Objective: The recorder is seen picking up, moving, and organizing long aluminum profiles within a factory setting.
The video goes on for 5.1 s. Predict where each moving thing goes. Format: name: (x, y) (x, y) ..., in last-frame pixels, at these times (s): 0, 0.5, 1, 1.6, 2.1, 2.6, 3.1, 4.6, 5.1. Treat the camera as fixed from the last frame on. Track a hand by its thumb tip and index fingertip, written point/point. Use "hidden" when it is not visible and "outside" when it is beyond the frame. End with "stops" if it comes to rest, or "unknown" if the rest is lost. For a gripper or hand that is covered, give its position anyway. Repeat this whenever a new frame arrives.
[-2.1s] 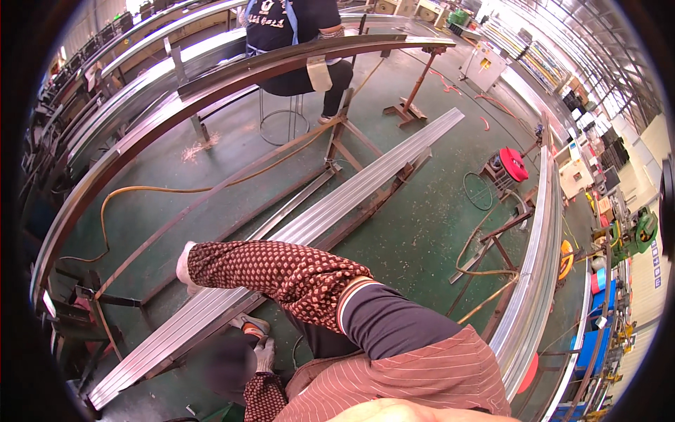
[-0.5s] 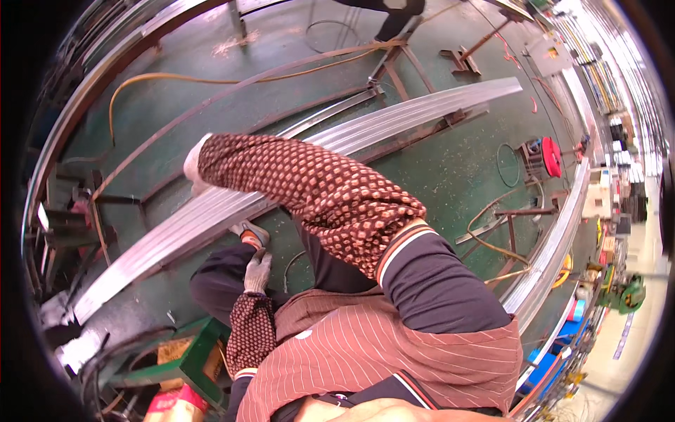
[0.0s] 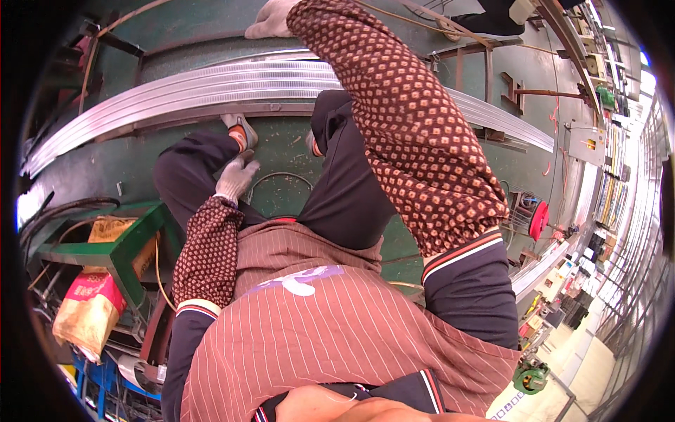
left hand: (256, 162)/(251, 153) (258, 167)/(252, 154) (260, 165)/(263, 160) (112, 109)/(135, 78) (118, 88)/(130, 71) (184, 55)/(167, 45) (190, 50)/(176, 45) (249, 98)/(241, 97) (198, 105)/(209, 102)
right hand: (247, 34)/(264, 25) (250, 36)/(268, 27) (254, 35)/(272, 29) (194, 192)/(192, 152) (223, 264)/(229, 239) (213, 212)/(206, 192) (195, 202)/(204, 153) (207, 83)/(212, 91) (193, 185)/(196, 149)

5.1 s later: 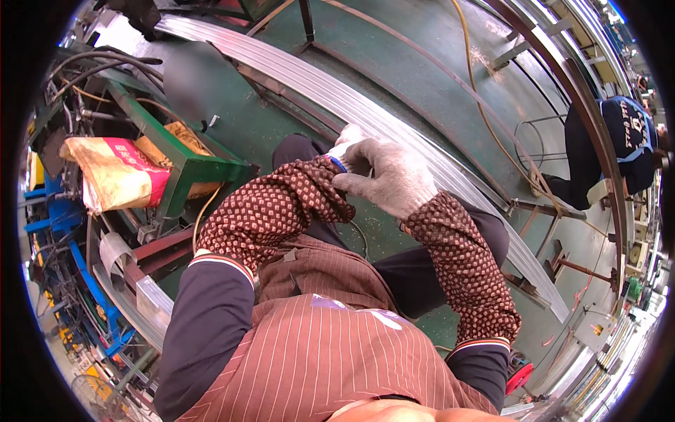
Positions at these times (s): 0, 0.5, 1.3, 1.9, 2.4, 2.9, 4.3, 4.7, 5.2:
left hand: (362, 130)/(373, 136) (389, 149)/(389, 156) (384, 177)/(383, 173) (362, 181)/(360, 171) (395, 190)/(406, 173) (383, 159)/(382, 155) (366, 101)/(366, 102) (359, 100)/(382, 105) (347, 105)/(366, 112)
right hand: (343, 184)/(358, 162) (389, 141)/(383, 145) (386, 183)/(375, 176) (362, 179)/(371, 171) (363, 174)/(363, 174) (368, 168)/(368, 162) (368, 152)/(376, 148) (378, 142)/(386, 139) (350, 171)/(357, 157)

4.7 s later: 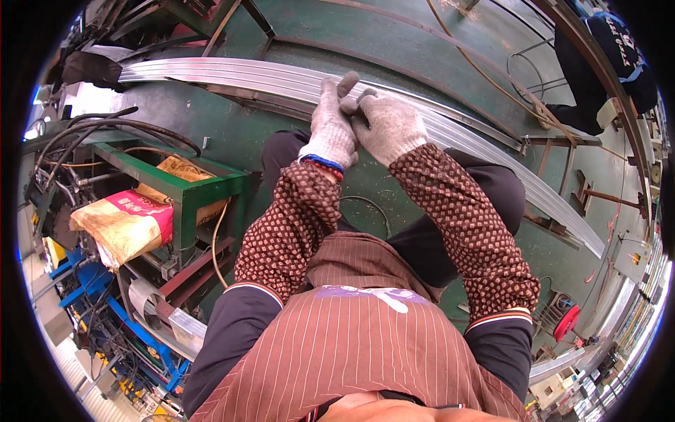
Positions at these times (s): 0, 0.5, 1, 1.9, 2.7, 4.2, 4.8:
left hand: (324, 81)/(351, 78) (316, 89)/(338, 90) (320, 95)/(338, 95) (289, 69)/(298, 72) (371, 114)/(359, 103) (323, 95)/(333, 104) (306, 87)/(326, 82)
right hand: (353, 118)/(362, 112) (332, 156)/(336, 140) (334, 161)/(340, 141) (343, 139)/(349, 116) (339, 140)/(333, 101) (324, 156)/(317, 145) (319, 186)/(324, 174)

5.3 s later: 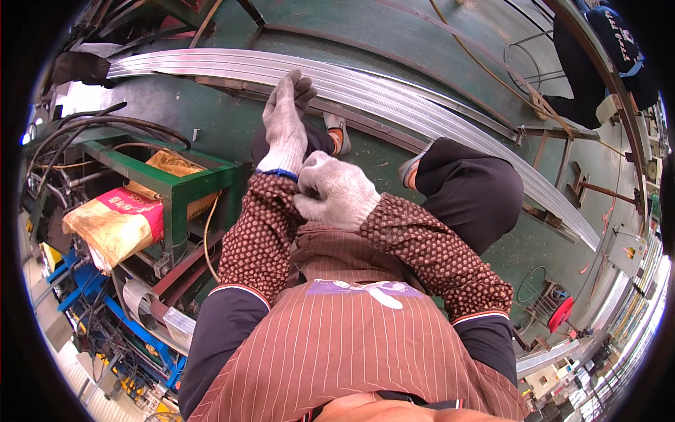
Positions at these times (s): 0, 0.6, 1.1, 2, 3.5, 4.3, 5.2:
left hand: (284, 80)/(296, 75) (350, 127)/(356, 127) (301, 81)/(329, 71) (399, 215)/(384, 172) (384, 229)/(393, 209) (357, 169)/(365, 126) (338, 145)/(336, 149)
right hand: (302, 202)/(312, 193) (334, 155)/(312, 178) (316, 216)/(319, 204) (438, 85)/(408, 79) (391, 92)/(363, 99) (367, 64)/(342, 79) (362, 79)/(372, 79)

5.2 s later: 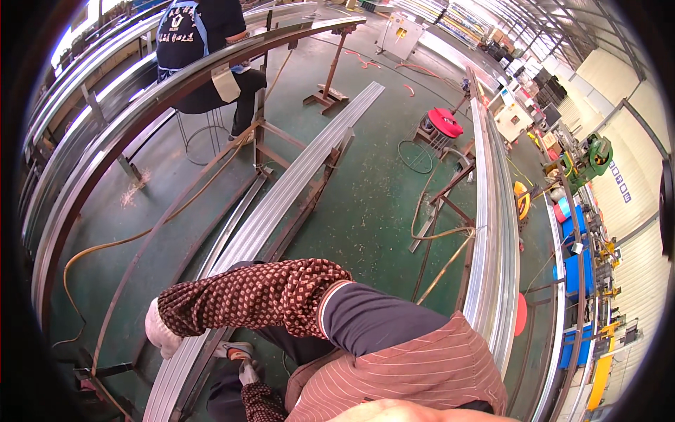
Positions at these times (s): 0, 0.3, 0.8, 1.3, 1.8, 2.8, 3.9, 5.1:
left hand: (242, 356)/(247, 357) (243, 358)/(247, 356) (243, 360)/(248, 356) (257, 360)/(264, 362) (259, 358)/(265, 360) (253, 354)/(260, 353) (248, 358)/(255, 360) (250, 357)/(257, 361)
right hand: (169, 355)/(173, 342) (166, 361)/(169, 349) (161, 348)/(165, 337) (161, 340)/(166, 328) (167, 342)/(173, 331) (173, 359)/(177, 345) (182, 369)/(183, 356) (181, 366)/(183, 352)

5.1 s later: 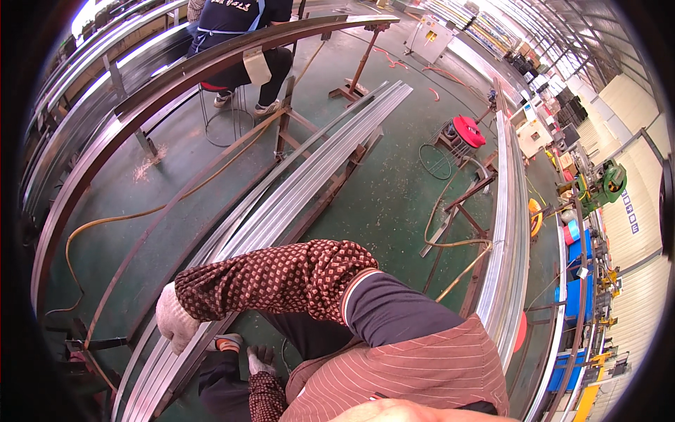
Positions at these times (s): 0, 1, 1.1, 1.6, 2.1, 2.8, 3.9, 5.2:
left hand: (249, 346)/(256, 350) (212, 347)/(213, 342) (202, 353)/(198, 349) (191, 329)/(176, 325) (198, 300)/(184, 297) (190, 318)/(178, 318) (197, 316)/(190, 318) (212, 321)/(204, 314)
right hand: (181, 353)/(184, 337) (186, 346)/(189, 332) (185, 352)/(187, 337) (184, 349)/(183, 341) (185, 284)/(192, 271) (181, 319)/(169, 303) (173, 345)/(181, 332) (181, 320)/(166, 310)

